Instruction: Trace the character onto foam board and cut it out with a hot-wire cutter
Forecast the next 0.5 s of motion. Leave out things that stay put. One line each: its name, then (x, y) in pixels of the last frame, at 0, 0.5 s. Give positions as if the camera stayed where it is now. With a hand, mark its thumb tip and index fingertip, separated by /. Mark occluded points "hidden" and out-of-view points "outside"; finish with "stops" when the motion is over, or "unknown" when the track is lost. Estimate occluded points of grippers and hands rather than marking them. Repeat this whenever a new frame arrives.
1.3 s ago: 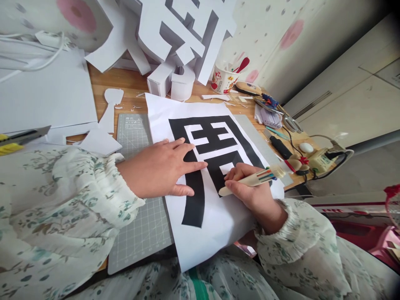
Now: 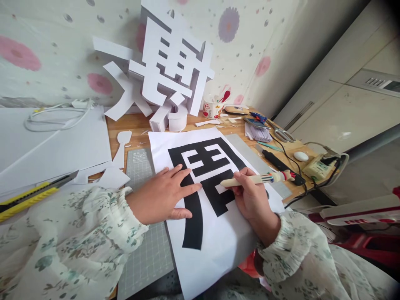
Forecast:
cream multicolor ballpoint pen: (255, 180) (245, 167)
right hand: (233, 172)/(242, 183) (221, 165)/(232, 171)

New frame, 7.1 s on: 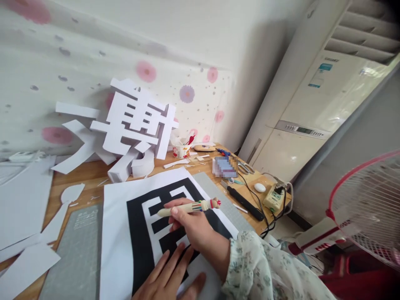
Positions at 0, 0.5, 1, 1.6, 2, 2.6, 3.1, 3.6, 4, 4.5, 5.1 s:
cream multicolor ballpoint pen: (189, 208) (192, 211) (188, 215) (188, 216) (188, 216) (187, 216) (191, 214) (195, 211) (197, 211) (202, 207) (209, 202)
right hand: (173, 206)/(167, 207) (172, 215)/(182, 217) (167, 220)/(180, 225) (166, 222)/(179, 226) (168, 222)/(180, 225) (167, 224)/(180, 226) (172, 220)/(183, 223) (178, 217)/(189, 220) (179, 216)/(191, 219) (185, 212)/(195, 215) (195, 206)/(204, 210)

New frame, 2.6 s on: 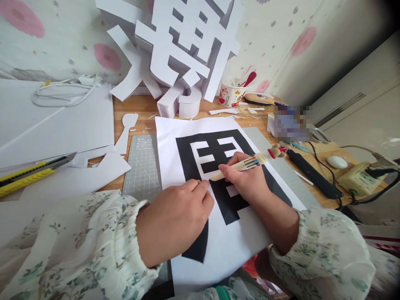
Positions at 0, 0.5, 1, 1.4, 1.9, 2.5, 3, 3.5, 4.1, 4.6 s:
cream multicolor ballpoint pen: (244, 165) (248, 164) (252, 162) (256, 162) (261, 160) (271, 157) (277, 156) (279, 155) stops
left hand: (200, 206)/(207, 198) (200, 205)/(205, 199) (198, 206)/(204, 201) (199, 207)/(208, 198) (195, 206)/(210, 194) (193, 206)/(209, 194) (195, 204)/(211, 192) (194, 205)/(210, 193) (196, 207)/(210, 193) (187, 194)/(205, 191)
right hand: (218, 166)/(232, 173) (223, 164)/(236, 171) (230, 163)/(243, 169) (231, 162)/(245, 169) (237, 160)/(250, 167) (248, 158)/(261, 164) (253, 157)/(264, 162) (258, 155)/(269, 161) (260, 155)/(268, 159) (268, 143)/(272, 156)

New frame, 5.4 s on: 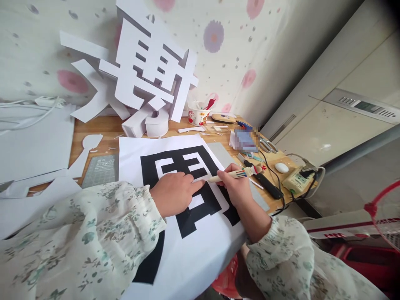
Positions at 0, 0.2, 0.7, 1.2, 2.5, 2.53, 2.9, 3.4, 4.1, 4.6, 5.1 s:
cream multicolor ballpoint pen: (234, 175) (234, 175) (236, 179) (244, 188) (253, 201) (253, 201) (255, 200) (258, 201) (247, 205) (247, 204) (251, 200)
left hand: (186, 190)/(202, 182) (186, 190)/(203, 183) (189, 190)/(206, 182) (192, 190)/(206, 181) (191, 191)/(202, 181) (190, 191)/(203, 182) (199, 210)/(212, 206) (200, 222)/(213, 206) (202, 224)/(213, 206) (202, 223)/(214, 210) (200, 222)/(214, 210)
right hand: (217, 171)/(226, 177) (216, 172)/(226, 178) (217, 175)/(227, 183) (222, 183)/(231, 192) (233, 197)/(242, 206) (233, 197)/(242, 206) (233, 197)/(242, 205) (237, 193)/(244, 203) (222, 201)/(232, 210) (222, 200)/(233, 210) (228, 197)/(238, 207)

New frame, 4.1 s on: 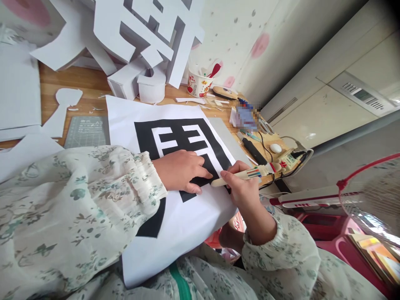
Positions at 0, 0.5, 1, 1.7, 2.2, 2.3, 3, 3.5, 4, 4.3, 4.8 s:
cream multicolor ballpoint pen: (246, 175) (246, 174) (249, 171) (251, 170) (257, 170) (259, 171) (247, 176) (246, 176) (252, 178) (236, 183) (234, 184)
left hand: (200, 191)/(210, 177) (199, 191)/(211, 180) (198, 190)/(212, 180) (199, 190)/(211, 180) (198, 189)/(211, 177) (198, 189)/(211, 175) (199, 191)/(211, 175) (200, 180)/(212, 175) (193, 198)/(212, 178) (192, 203)/(209, 182) (191, 203)/(211, 180)
right hand: (221, 172)/(230, 180) (222, 171)/(231, 179) (227, 168)/(236, 177) (231, 167)/(239, 175) (240, 162)/(247, 173) (241, 161)/(246, 173) (222, 171)/(230, 182) (221, 172)/(231, 182) (224, 170)/(233, 182) (209, 177)/(221, 188) (207, 178)/(220, 190)

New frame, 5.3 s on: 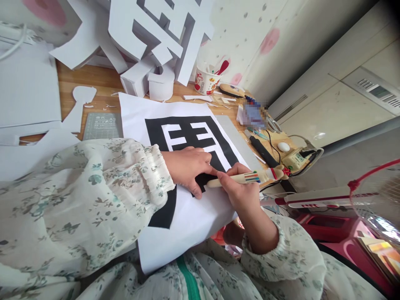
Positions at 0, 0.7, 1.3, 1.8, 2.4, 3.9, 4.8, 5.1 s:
cream multicolor ballpoint pen: (245, 178) (246, 172) (250, 170) (249, 168) (249, 183) (245, 184) (246, 183) (248, 182)
left hand: (200, 198)/(216, 178) (199, 198)/(219, 176) (199, 199)/(221, 173) (199, 199)/(219, 173) (200, 199)/(221, 177) (201, 198)/(219, 174) (200, 195)/(219, 175) (191, 201)/(218, 178)
right hand: (219, 173)/(229, 184) (222, 169)/(232, 179) (226, 166)/(237, 176) (227, 165)/(237, 173) (222, 174)/(232, 187) (217, 177)/(227, 189) (218, 178)/(229, 190) (221, 176)/(230, 188)

